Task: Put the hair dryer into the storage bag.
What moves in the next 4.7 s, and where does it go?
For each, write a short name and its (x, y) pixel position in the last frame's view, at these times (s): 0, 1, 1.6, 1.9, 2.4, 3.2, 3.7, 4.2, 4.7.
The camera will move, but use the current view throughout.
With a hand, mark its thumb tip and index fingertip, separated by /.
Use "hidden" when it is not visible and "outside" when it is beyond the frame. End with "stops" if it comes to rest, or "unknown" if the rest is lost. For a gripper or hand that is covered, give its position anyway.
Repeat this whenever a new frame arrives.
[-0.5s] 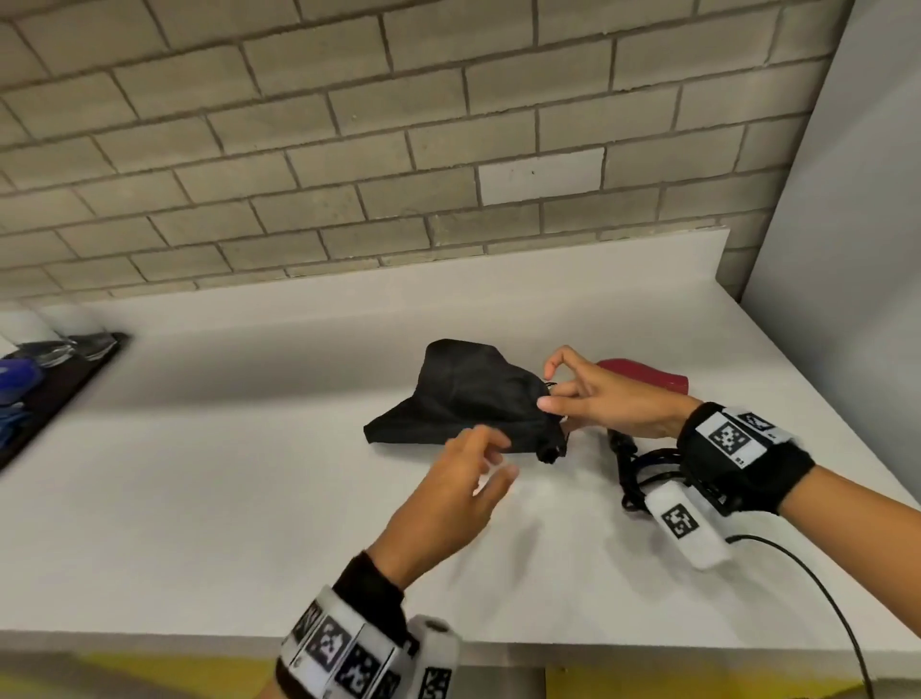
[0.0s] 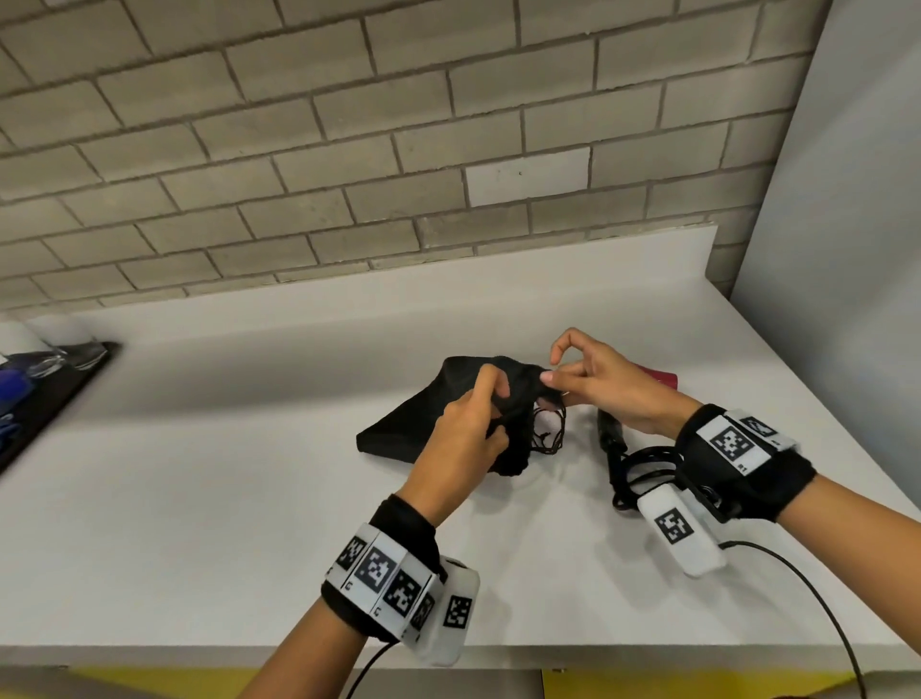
black drawstring storage bag: (449, 412) (472, 423) (490, 422) (479, 428) (477, 425) (489, 413) (517, 391) (518, 370) (515, 387)
red hair dryer with black handle and cord: (630, 389) (630, 389) (630, 389) (610, 378) (616, 371) (554, 428) hidden hidden hidden
left hand: (500, 431)/(508, 401) (442, 380)/(476, 366) (469, 411)/(528, 381) (496, 414)/(517, 404) (487, 412)/(515, 424) (473, 467)/(543, 393) (490, 441)/(561, 384) (493, 417)/(574, 367) (461, 407)/(545, 361)
right hand: (544, 374)/(555, 365) (486, 480)/(521, 376) (592, 479)/(630, 444) (614, 453)/(636, 435) (645, 416)/(673, 435) (553, 458)/(586, 469) (518, 433)/(518, 412) unknown

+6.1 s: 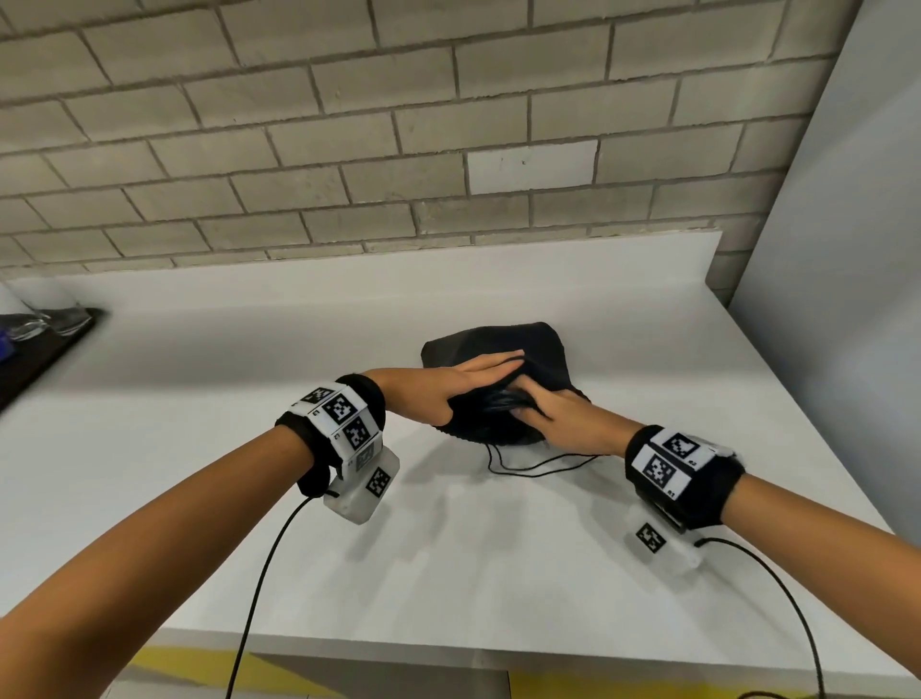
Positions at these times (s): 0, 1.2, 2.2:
black drawstring storage bag: (498, 378) (506, 384) (541, 408)
right hand: (513, 409)/(499, 392) (516, 436)/(522, 420) unknown

